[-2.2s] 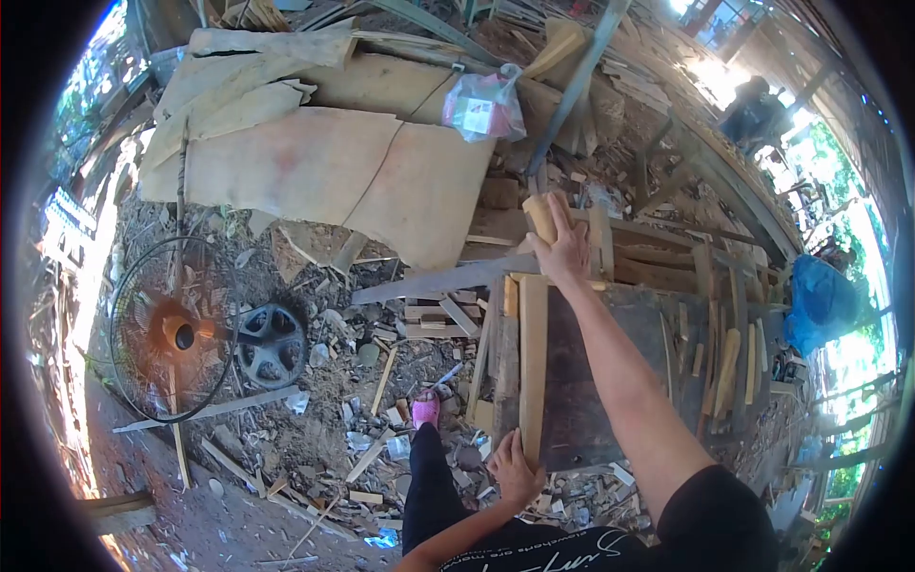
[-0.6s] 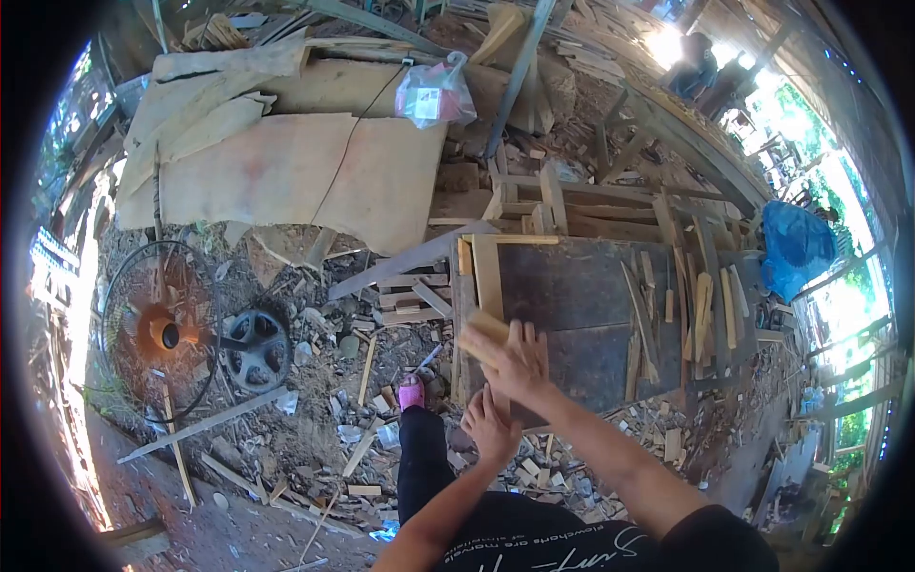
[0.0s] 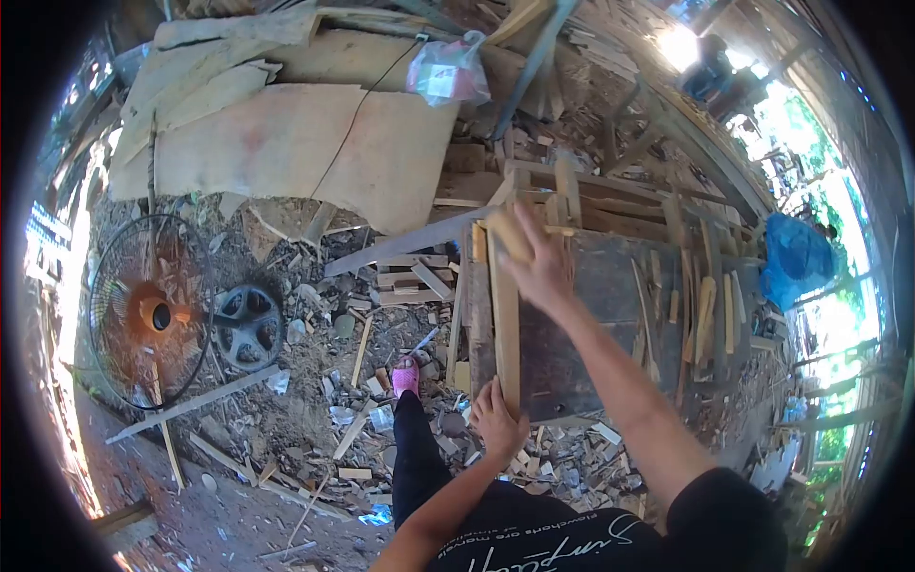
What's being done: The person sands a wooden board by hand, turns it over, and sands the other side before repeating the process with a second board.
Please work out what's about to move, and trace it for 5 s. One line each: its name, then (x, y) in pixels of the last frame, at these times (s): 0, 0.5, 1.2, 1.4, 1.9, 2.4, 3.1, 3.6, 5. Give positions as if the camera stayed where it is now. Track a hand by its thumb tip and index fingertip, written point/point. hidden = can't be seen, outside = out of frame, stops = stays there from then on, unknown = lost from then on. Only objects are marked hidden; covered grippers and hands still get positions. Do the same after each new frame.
wooden sanding block: (510, 233) (526, 259) (541, 352) (530, 342) (537, 191) (535, 324) (530, 365) (529, 183) (519, 334)
long pale wooden board: (506, 326) (504, 319) (505, 319) (505, 301) (501, 314) (506, 320) (505, 310) (502, 316) (500, 302)
right hand: (504, 259)/(520, 205) (510, 280)/(537, 243) (527, 374)/(558, 333) (509, 362)/(544, 322) (537, 165)/(546, 160) (524, 324)/(555, 295) (510, 390)/(538, 346) (516, 199)/(541, 163) (507, 360)/(510, 322)

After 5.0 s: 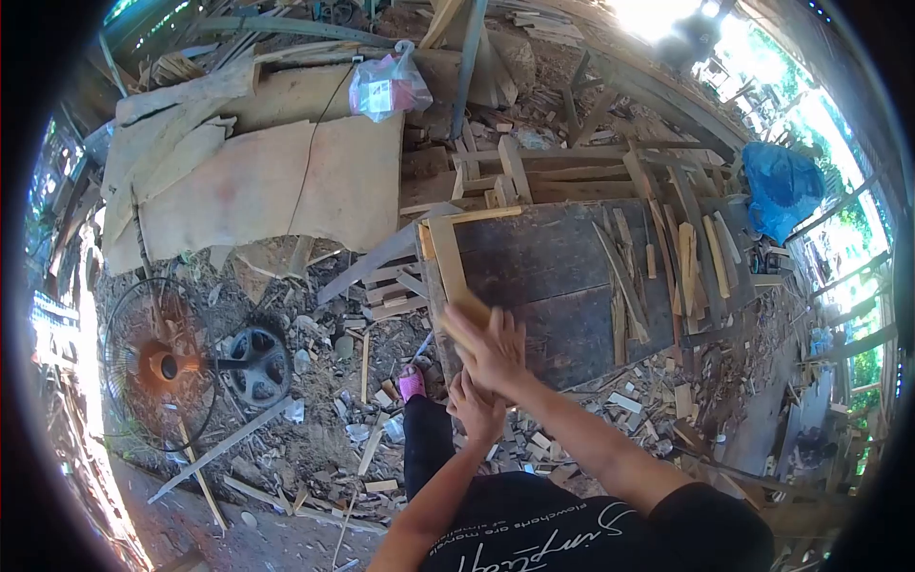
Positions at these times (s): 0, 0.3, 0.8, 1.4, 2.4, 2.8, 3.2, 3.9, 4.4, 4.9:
wooden sanding block: (466, 319) (422, 163) (498, 241) (490, 264) (516, 330) (446, 226) (442, 245) (428, 188) (472, 355) (484, 153)
long pale wooden board: (455, 293) (459, 303) (462, 310) (459, 303) (460, 309) (463, 311) (469, 323) (464, 306) (462, 294) (460, 297)
left hand: (499, 398)/(464, 369) (501, 396)/(462, 364) (500, 400)/(466, 367) (499, 400)/(463, 366) (498, 402)/(463, 368) (501, 398)/(460, 364) (500, 398)/(461, 363) (499, 398)/(460, 362) (496, 392)/(468, 372) (508, 378)/(480, 351)
right hand: (462, 346)/(452, 309) (419, 186)/(415, 148) (516, 272)/(514, 252) (477, 301)/(490, 247) (512, 339)/(524, 303) (437, 246)/(441, 207) (445, 283)/(431, 244) (425, 209)/(420, 174) (473, 390)/(455, 360) (469, 171)/(474, 136)

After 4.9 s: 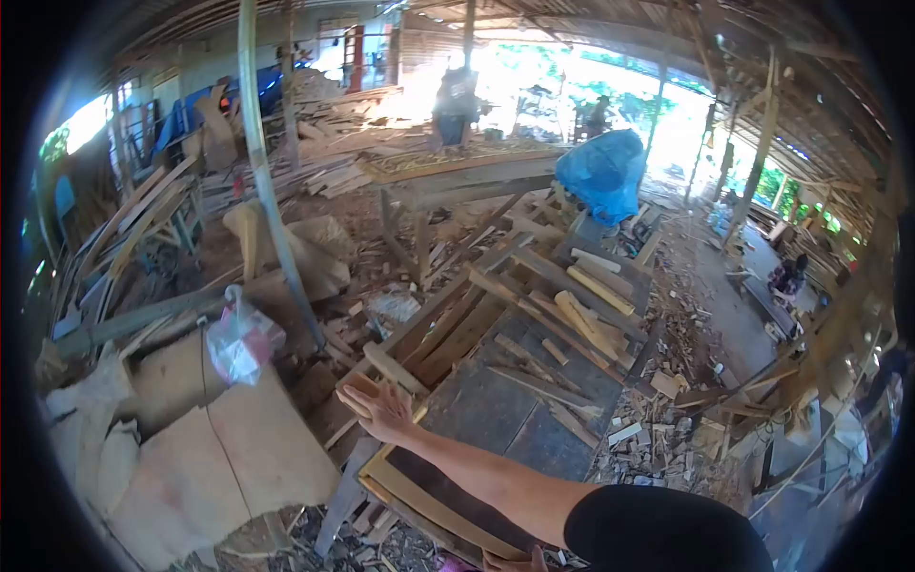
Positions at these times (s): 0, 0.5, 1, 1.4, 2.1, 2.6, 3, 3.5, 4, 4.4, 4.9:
wooden sanding block: (363, 393) (524, 440) stops
long pale wooden board: (436, 512) (430, 497) (489, 511) (500, 513) (499, 517) (498, 514) (496, 511) (498, 510) (496, 509) (487, 510) (479, 516)
left hand: (523, 535)/(486, 536) (521, 499)/(484, 494) (518, 485)/(481, 479) (508, 488)/(470, 483) (510, 484)/(470, 479) (504, 487)/(463, 482) (501, 491)/(460, 486) (502, 490)/(460, 486) (502, 492)/(459, 489) (492, 498)/(455, 495) (483, 504)/(455, 501)
right hand: (363, 416)/(345, 385) (519, 461)/(511, 434) stops

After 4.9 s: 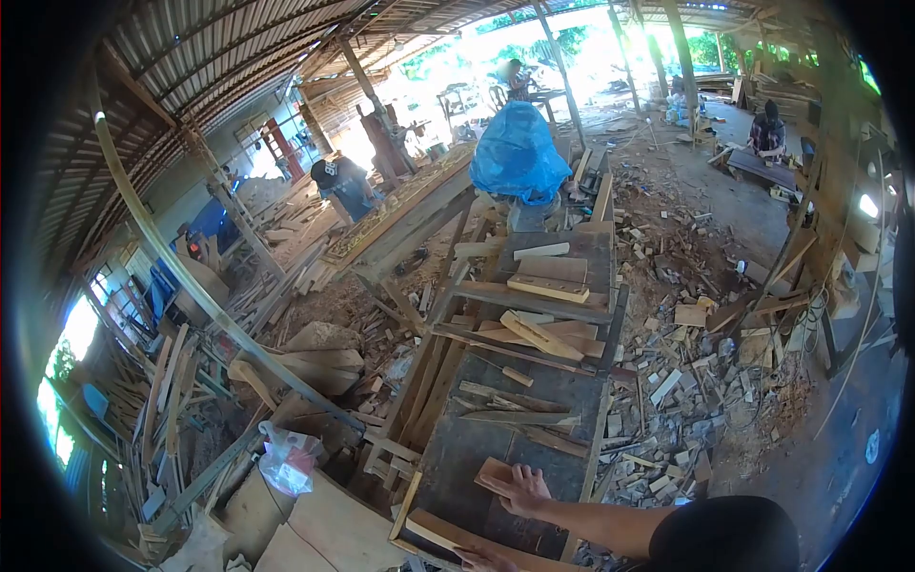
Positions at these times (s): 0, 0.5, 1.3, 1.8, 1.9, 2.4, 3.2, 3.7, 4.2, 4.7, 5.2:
wooden sanding block: (497, 478) (493, 478) (491, 480) (491, 481) (491, 482) (496, 501) (341, 509) outside (354, 511) (463, 571) (368, 520)
long pale wooden board: (486, 549) (484, 546) (470, 554) (461, 563) (459, 563) (463, 564) (466, 547) (451, 552) (464, 549) (446, 551) (461, 550)
left hand: (484, 539)/(462, 542) (471, 538)/(445, 548) (460, 545)/(435, 549) (472, 558)/(439, 562) (486, 561)/(449, 565) (524, 566)/outside outside (539, 570)/outside outside stops
right hand: (504, 497)/(483, 476) (500, 500)/(480, 477) (500, 499)/(478, 476) (499, 499)/(476, 477) (498, 500)/(475, 477) (505, 515)/(487, 488) (355, 525)/(333, 507) outside (365, 525)/(342, 504) outside (381, 533)/(356, 511)

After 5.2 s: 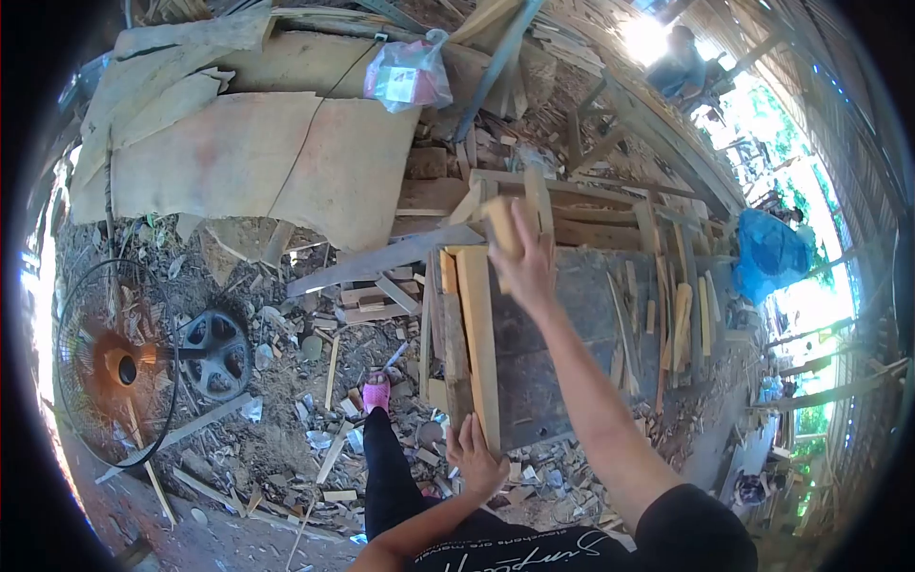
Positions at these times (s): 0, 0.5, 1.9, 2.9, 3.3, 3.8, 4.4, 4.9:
wooden sanding block: (509, 229) (496, 352) (584, 373) (584, 373) (582, 373) (522, 422) (501, 280) (487, 289)
long pale wooden board: (480, 347) (476, 336) (489, 376) (482, 358) (480, 349) (474, 342) (480, 351) (479, 353)
left hand: (502, 457)/(472, 417) (505, 455)/(476, 421) (517, 464)/(508, 447) (505, 450)/(485, 439) (499, 443)/(478, 424) (490, 424)/(462, 406) (503, 436)/(470, 410) (503, 437)/(468, 409)
right hand: (492, 251)/(515, 207) (483, 377)/(486, 341) (558, 387)/(592, 358) (559, 388)/(594, 358) (558, 385)/(591, 356) (507, 447)/(517, 414) (486, 306)/(493, 259) (477, 318)/(476, 279)

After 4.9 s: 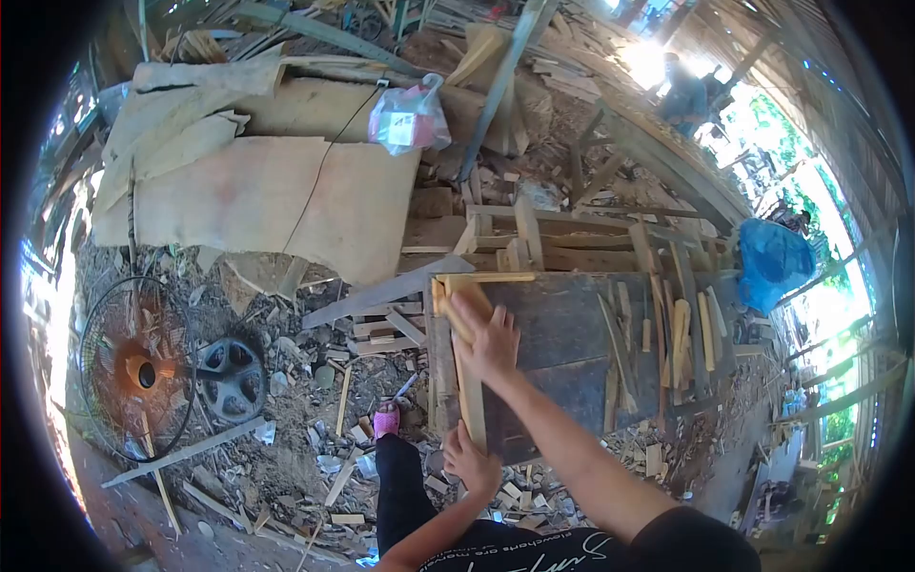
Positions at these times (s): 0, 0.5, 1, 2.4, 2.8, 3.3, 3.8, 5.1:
wooden sanding block: (467, 309) (469, 363) (454, 298) (568, 425) (568, 425) (570, 424) (567, 426) (483, 421)
long pale wooden board: (469, 372) (468, 373) (470, 376) (481, 381) (482, 397) (490, 403) (468, 373) (465, 354)
left hand: (493, 453)/(458, 424) (493, 450)/(459, 426) (496, 444)/(458, 423) (506, 450)/(480, 413) (501, 449)/(466, 415) (510, 453)/(495, 442) (482, 446)/(463, 425) (502, 468)/(467, 439)
right hand: (460, 336)/(457, 300) (466, 393)/(461, 356) (448, 323)/(442, 285) (547, 440)/(571, 411) (547, 441)/(570, 411) (548, 442)/(572, 412) (547, 441)/(571, 411) (472, 443)/(469, 414)

